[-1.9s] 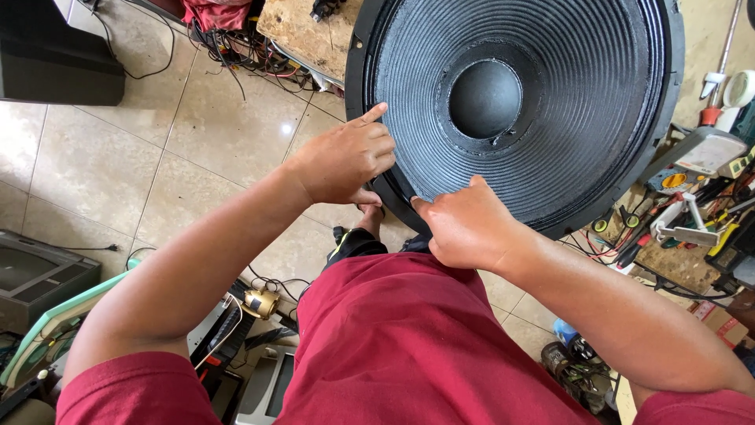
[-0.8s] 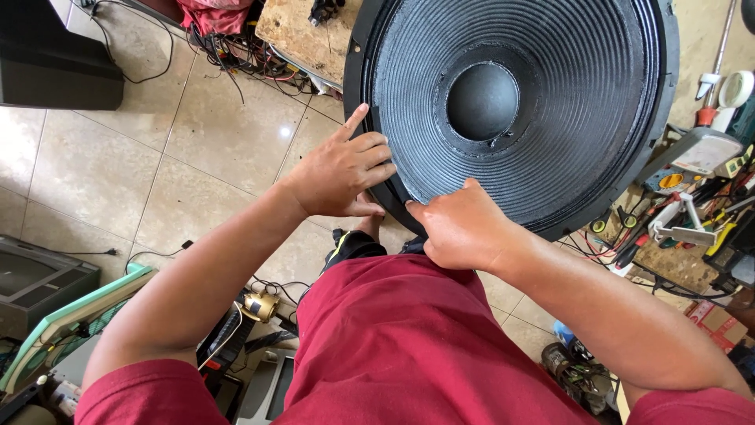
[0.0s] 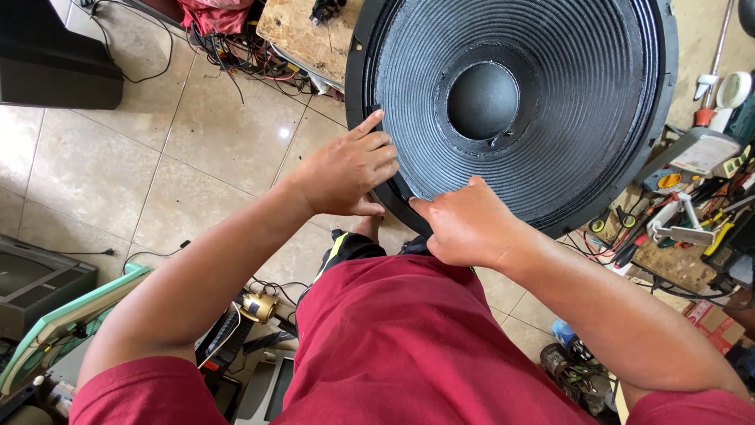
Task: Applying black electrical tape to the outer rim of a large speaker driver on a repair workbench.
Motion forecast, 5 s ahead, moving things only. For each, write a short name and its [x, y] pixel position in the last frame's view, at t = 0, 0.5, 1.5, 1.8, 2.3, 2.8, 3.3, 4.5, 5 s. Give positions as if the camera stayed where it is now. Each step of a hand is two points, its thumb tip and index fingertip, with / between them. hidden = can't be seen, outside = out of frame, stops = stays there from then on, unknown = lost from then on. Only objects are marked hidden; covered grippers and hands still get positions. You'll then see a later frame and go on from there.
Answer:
roll of black electrical tape: [428, 224] [441, 232] [463, 250] [478, 244] [489, 255] hidden hidden [486, 244] [478, 244]
left hand: [385, 213]/[391, 168] [389, 217]/[397, 178] [401, 221]/[401, 180] [401, 221]/[401, 181] [400, 220]/[400, 180] [398, 222]/[401, 182] [394, 220]/[400, 177] [399, 226]/[405, 182] [399, 226]/[405, 180]
right hand: [439, 230]/[420, 205] [437, 245]/[425, 203] [474, 254]/[447, 227] [489, 248]/[459, 222] [508, 256]/[480, 235] [476, 277]/[445, 241] [493, 275]/[456, 232] [501, 253]/[470, 225] [502, 250]/[467, 219]

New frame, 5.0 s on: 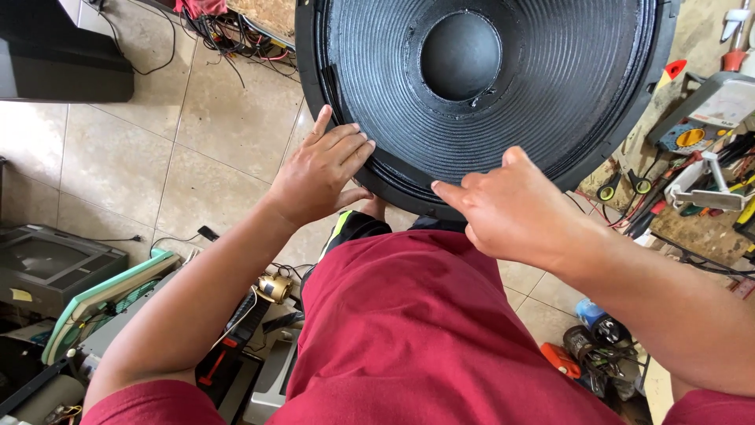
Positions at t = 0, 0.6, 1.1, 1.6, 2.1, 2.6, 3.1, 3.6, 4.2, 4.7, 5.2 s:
roll of black electrical tape: [451, 210] [446, 212] [445, 208] [445, 208] [445, 206] [443, 207] [441, 211] [451, 206] [457, 208] [463, 205] [463, 196]
left hand: [371, 195]/[372, 145] [368, 201]/[375, 154] [380, 205]/[385, 162] [399, 210]/[400, 172] [395, 208]/[395, 172] [401, 211]/[404, 174] [370, 182]/[357, 129] [361, 167]/[346, 110] [353, 158]/[337, 91] [373, 189]/[361, 134] [377, 195]/[368, 145]
right hand: [474, 214]/[438, 183] [461, 218]/[436, 199] [462, 210]/[435, 197] [462, 212]/[432, 195] [460, 210]/[431, 192] [457, 214]/[423, 189] [454, 218]/[417, 190] [462, 214]/[423, 179] [459, 217]/[422, 174] [469, 216]/[438, 173] [470, 208]/[445, 165]

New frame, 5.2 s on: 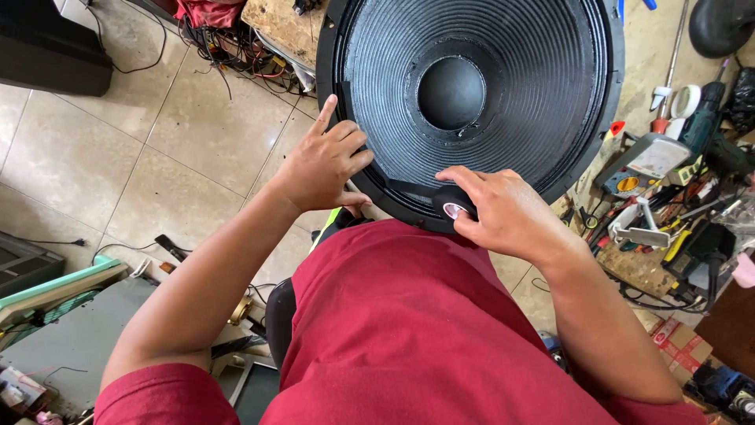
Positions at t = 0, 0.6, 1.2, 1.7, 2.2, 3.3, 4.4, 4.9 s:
roll of black electrical tape: [454, 205] [459, 200] [462, 207] [470, 215] [456, 222] stops
left hand: [371, 203]/[368, 156] [386, 217]/[385, 178] [387, 215]/[385, 178] [386, 217]/[384, 180] [390, 224]/[389, 187] [405, 228]/[395, 187] [411, 227]/[397, 191] [409, 233]/[401, 193]
right hand: [460, 216]/[440, 177] [457, 207]/[448, 189] [466, 208]/[450, 198] [484, 206]/[459, 205] [465, 219]/[436, 210] [472, 217]/[449, 213] [474, 216]/[447, 214] [469, 222]/[442, 216]

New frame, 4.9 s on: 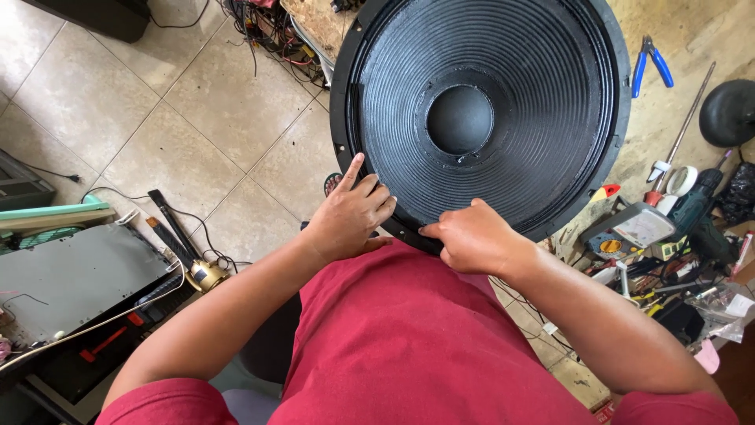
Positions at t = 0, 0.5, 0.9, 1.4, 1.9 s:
left hand: [389, 242]/[391, 202] [394, 246]/[395, 206] [388, 210]/[368, 163] [388, 159]/[363, 116] [381, 160]/[369, 108]
right hand: [448, 245]/[425, 234] [439, 245]/[421, 214] [435, 253]/[420, 218] [434, 259]/[419, 216] [436, 255]/[430, 211]

